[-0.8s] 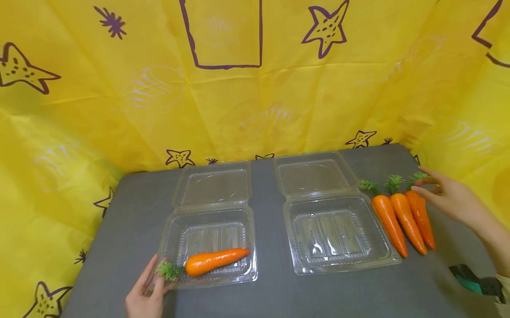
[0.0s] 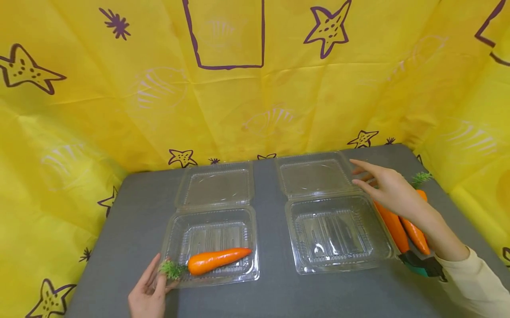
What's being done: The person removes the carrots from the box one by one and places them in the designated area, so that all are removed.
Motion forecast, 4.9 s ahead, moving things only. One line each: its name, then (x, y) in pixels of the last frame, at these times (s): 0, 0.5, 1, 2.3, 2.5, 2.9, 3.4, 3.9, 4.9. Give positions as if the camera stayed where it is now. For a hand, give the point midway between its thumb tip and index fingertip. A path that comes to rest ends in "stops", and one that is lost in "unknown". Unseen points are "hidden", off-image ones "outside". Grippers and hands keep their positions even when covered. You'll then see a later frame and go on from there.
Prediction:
right hand: (351, 172) (325, 174) (294, 171) (240, 184) (231, 194) (215, 213) (203, 229) (201, 246) (206, 260)

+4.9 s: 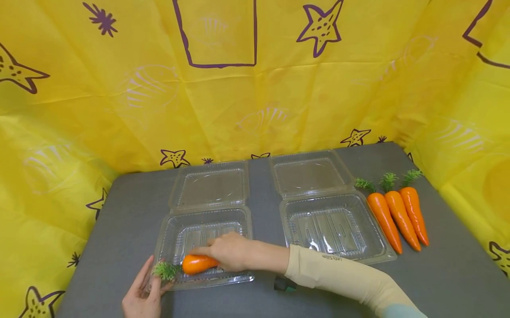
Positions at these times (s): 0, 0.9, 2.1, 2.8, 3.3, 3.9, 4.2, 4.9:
orange toy carrot with green leaves: (206, 262) (208, 253) (215, 214) (232, 194) (249, 187) (277, 175) (293, 174) (330, 176)
right hand: (200, 262) (202, 253) (211, 215) (231, 195) (249, 186) (279, 173) (296, 171) (334, 172)

